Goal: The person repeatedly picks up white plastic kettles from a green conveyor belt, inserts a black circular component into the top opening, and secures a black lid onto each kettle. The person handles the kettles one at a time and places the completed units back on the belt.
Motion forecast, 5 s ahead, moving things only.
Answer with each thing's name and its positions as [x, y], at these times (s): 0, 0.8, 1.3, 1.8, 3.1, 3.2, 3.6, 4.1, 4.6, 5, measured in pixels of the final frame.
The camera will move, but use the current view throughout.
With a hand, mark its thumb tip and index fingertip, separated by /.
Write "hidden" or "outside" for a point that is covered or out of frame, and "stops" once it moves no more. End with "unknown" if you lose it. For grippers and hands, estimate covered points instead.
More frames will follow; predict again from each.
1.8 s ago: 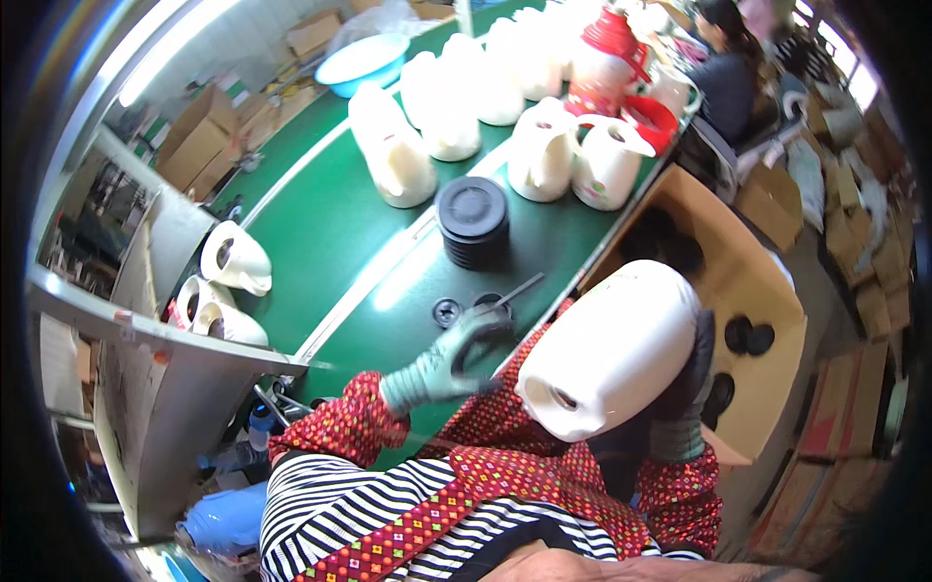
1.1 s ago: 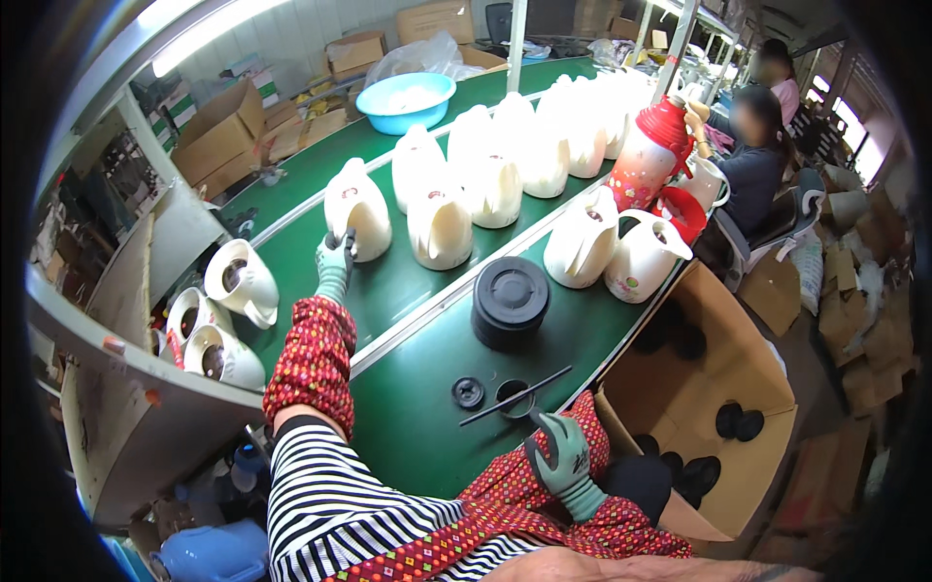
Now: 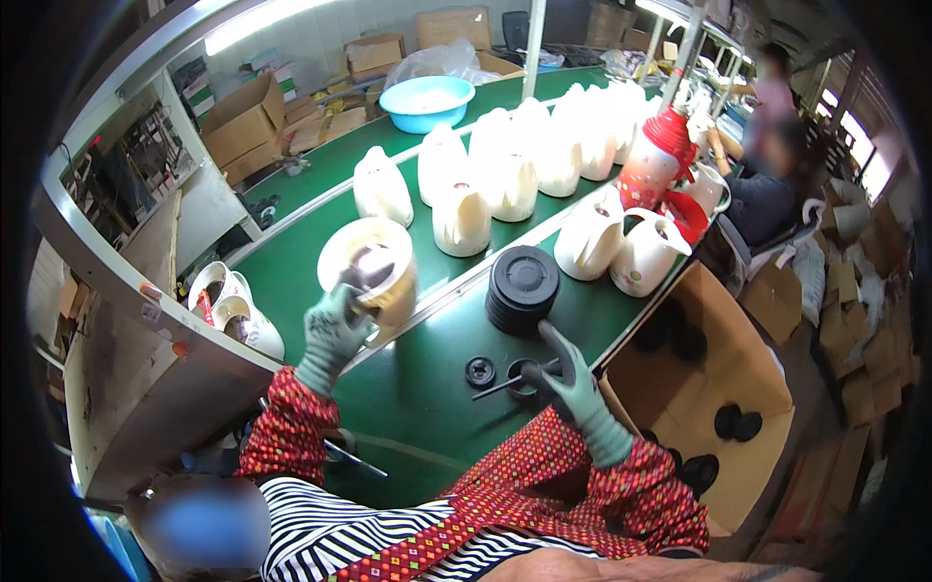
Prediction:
white plastic kettle: [370, 272] [545, 419] [445, 404] [478, 387] [577, 439] [589, 433] [599, 430] [591, 458] [592, 427] [609, 437]
black round lid: [524, 275] [524, 275] [512, 274] [552, 348] [623, 462] [636, 449] [639, 442] [644, 464] hidden hidden
left hand: [371, 312]/[358, 292] [514, 403]/[533, 387] [419, 419]/[423, 395] [474, 408]/[479, 369] [536, 398]/[547, 367] [517, 371]/[538, 374] [546, 361]/[552, 349] [566, 425]/[580, 419] [546, 381]/[549, 357] [541, 468]/[608, 422]
right hand: [526, 373]/[546, 326] [615, 427]/[595, 398] [492, 308]/[503, 253] [541, 376]/[560, 308] [639, 419]/[609, 400] [656, 457]/[646, 403] [643, 427]/[644, 390] [600, 515]/[631, 445] [630, 460]/[652, 416] [602, 493]/[618, 437]

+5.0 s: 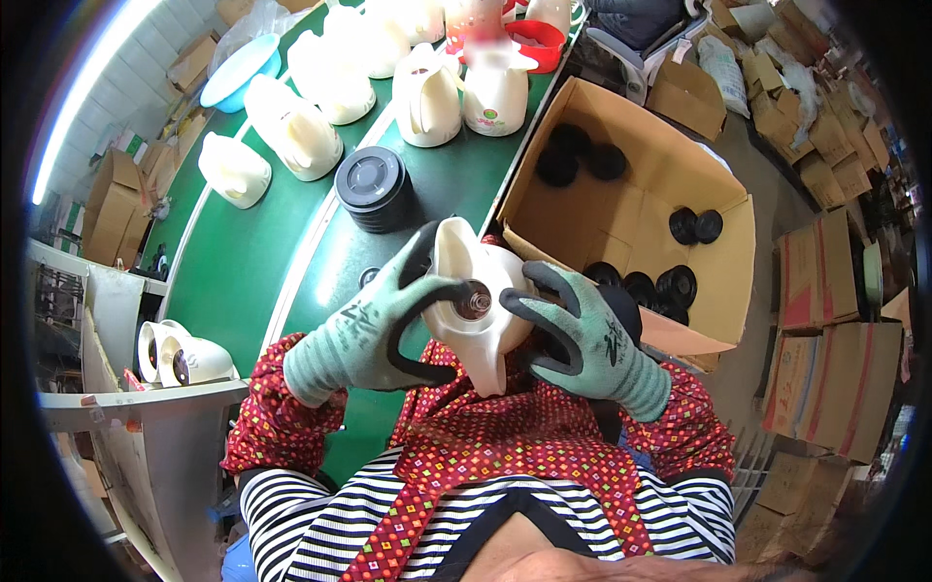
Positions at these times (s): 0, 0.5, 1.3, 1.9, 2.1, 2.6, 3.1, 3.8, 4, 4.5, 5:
white plastic kettle: [478, 301] [493, 299] [555, 350] [603, 310] [603, 310] [603, 310] [603, 310] [560, 338] [560, 284] [280, 215] [275, 184]
black round lid: hidden hidden [555, 298] [584, 298] [596, 305] [602, 329] [525, 318] [577, 293] hidden hidden hidden
metal socket wrench with crossbar: [431, 247] [431, 247] [414, 270] [567, 260] [591, 267] [585, 289] [546, 291] [421, 276] [422, 271] [423, 262] [423, 262]
left hand: [439, 363]/[479, 282] [481, 374]/[505, 308] [400, 303]/[396, 253] [524, 291]/[557, 233] [591, 243]/[609, 207] [608, 294]/[613, 235] [543, 243]/[553, 233] [402, 295]/[391, 288] [437, 312]/[414, 260] [269, 259]/[278, 256] [256, 242]/[207, 253]
right hand: [534, 364]/[505, 295] [534, 362]/[499, 309] [589, 305]/[585, 304] [553, 237]/[552, 216] [574, 247]/[575, 245] [566, 264]/[568, 266] [565, 322]/[582, 257] [583, 336]/[601, 299] [642, 236]/[629, 239] [471, 279]/[466, 258] [470, 304]/[463, 284]

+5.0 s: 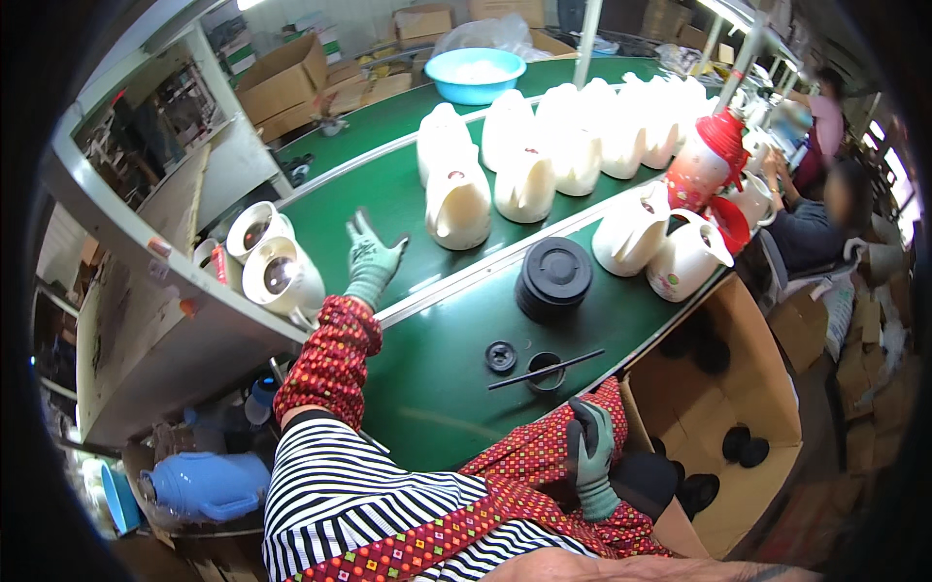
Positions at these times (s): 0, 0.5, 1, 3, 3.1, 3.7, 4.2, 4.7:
white plastic kettle: [284, 279] [322, 273] [559, 387] [600, 441] [609, 443] [630, 479] [618, 469] [632, 501]
black round lid: [556, 269] [556, 269] [556, 269] [661, 452] [668, 458] [663, 487] [639, 490] [661, 508]
left hand: [409, 238]/[356, 210] [333, 280]/[310, 266] [500, 440]/[526, 417] [543, 395]/[559, 376] [538, 389]/[551, 371] [562, 398]/[582, 378] [581, 404]/[599, 384] [580, 438]/[654, 430]
right hand: [571, 425]/[575, 405] [562, 415]/[569, 393] [571, 379]/[564, 351] [654, 466]/[669, 404] [670, 458]/[673, 404] [676, 446]/[646, 414] [630, 450]/[624, 423] [597, 545]/[639, 484]

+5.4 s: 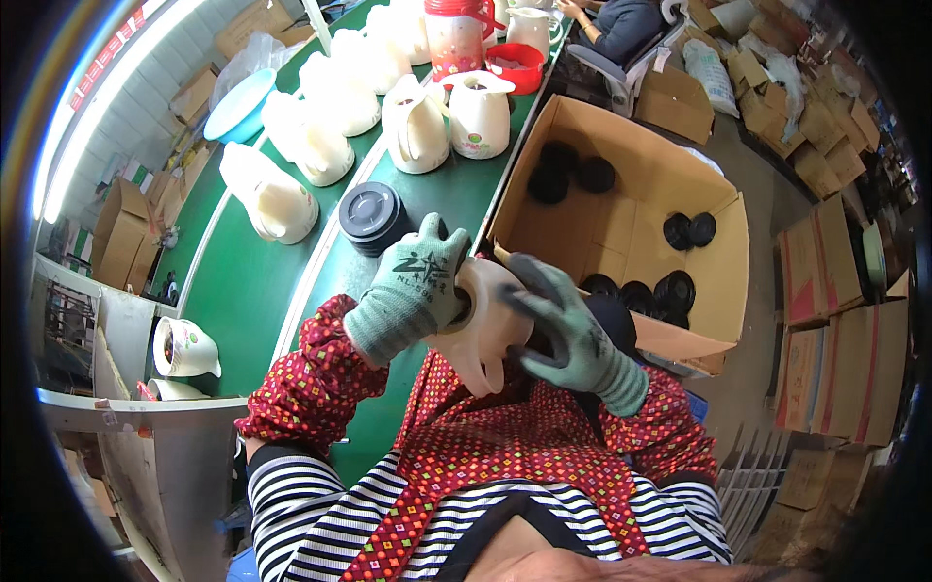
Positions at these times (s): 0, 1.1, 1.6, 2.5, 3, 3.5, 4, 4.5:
white plastic kettle: [481, 317] [502, 314] [542, 358] [607, 344] [607, 344] [607, 344] [544, 350] [479, 287]
black round lid: hidden hidden [546, 303] [534, 313] [525, 322] [542, 354] [563, 329] hidden
metal socket wrench with crossbar: [420, 272] [420, 272] [410, 292] [489, 288] [572, 284] [563, 303] [459, 264] [398, 278]
left hand: [454, 292]/[459, 241] [482, 374]/[499, 330] [403, 334]/[390, 278] [612, 319]/[635, 276] [682, 372]/[678, 301] [530, 278]/[534, 264] [433, 286]/[415, 297] [416, 387]/[404, 317]
right hand: [521, 348]/[507, 287] [570, 269]/[557, 242] [580, 301]/[576, 303] [550, 267]/[545, 266] [541, 292]/[527, 283] [590, 333]/[584, 275] [555, 383]/[573, 324] [587, 230]/[555, 230]

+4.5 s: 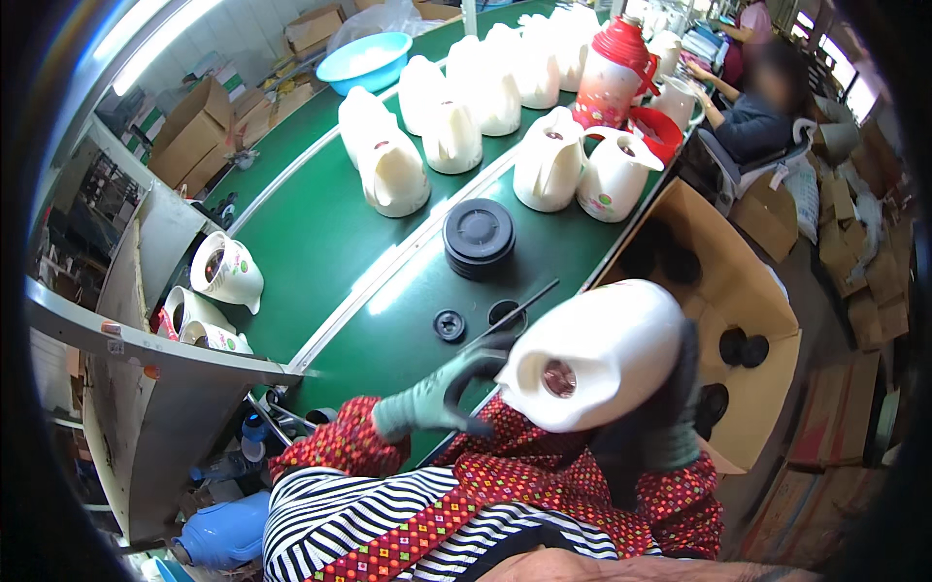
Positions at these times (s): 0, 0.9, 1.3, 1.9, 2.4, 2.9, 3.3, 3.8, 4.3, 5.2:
white plastic kettle: [594, 356] [306, 166] [342, 159] stops
stack of black lids: [712, 403] [712, 403] [712, 403] [712, 403] [712, 403] [707, 392] [700, 386] [705, 387] [739, 363] [602, 223]
black round lid: [656, 376] [656, 376] [656, 376] [634, 371] [663, 348] [718, 386] hidden hidden hidden hidden
black round lid: [685, 397] [685, 397] [685, 397] [653, 403] [700, 379] hidden hidden hidden hidden hidden
left hand: [492, 417]/[503, 350] [409, 271]/[404, 259] [474, 202]/[477, 176] [629, 378]/[637, 344] [659, 339]/[655, 336] [714, 380]/[713, 365] [700, 350]/[685, 366] [698, 351]/[698, 366] [733, 325]/[745, 343] [587, 243]/[585, 189]
right hand: [683, 334]/[655, 321] [524, 402]/[511, 393] [690, 383]/[713, 356] [654, 402]/[663, 365] [704, 377]/[706, 359] [740, 363]/[744, 354] [718, 384]/[734, 363] [728, 372]/[732, 358] [768, 343]/[781, 330] [634, 243]/[605, 217]

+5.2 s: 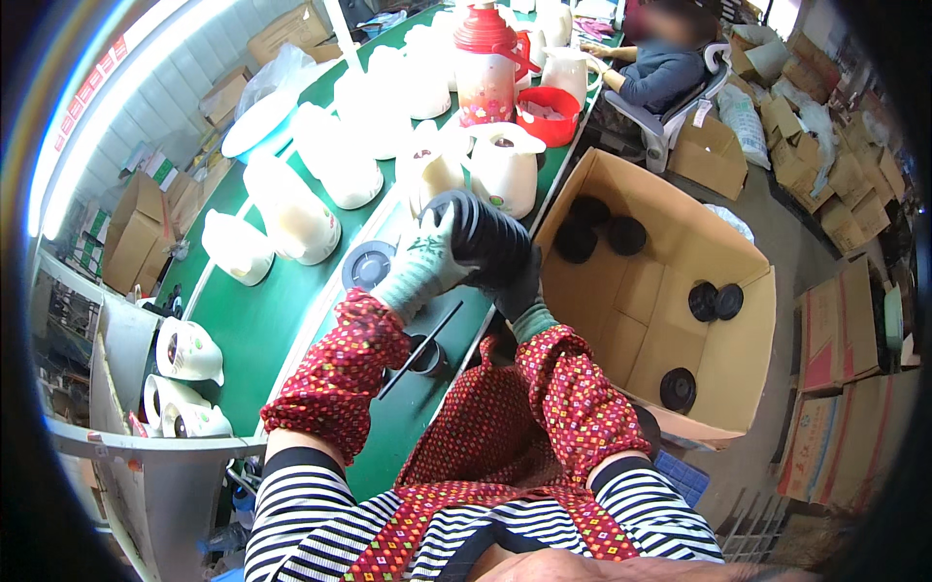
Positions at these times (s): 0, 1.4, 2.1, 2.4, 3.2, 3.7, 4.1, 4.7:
white plastic kettle: [189, 352] [186, 360] [399, 472] [417, 478] [314, 392] [341, 426] [393, 503] [458, 569]
stack of black lids: [478, 237] [428, 269] stops
black round lid: hidden [428, 253] [428, 253] [428, 253] [421, 252] [425, 405] [524, 448] [562, 475]
left hand: [470, 264]/[449, 205] [213, 353]/[192, 349] [329, 434]/[299, 379] [415, 450]/[439, 400] [327, 398]/[345, 375] [395, 402]/[407, 374] [382, 410]/[383, 374] [387, 447]/[381, 422]
right hand: [529, 245]/[491, 226] [492, 365]/[482, 362] [510, 438]/[492, 402] [531, 453]/[509, 415] [417, 285]/[417, 227] [425, 459]/[434, 349] [508, 458]/[516, 379] [539, 446]/[505, 397]

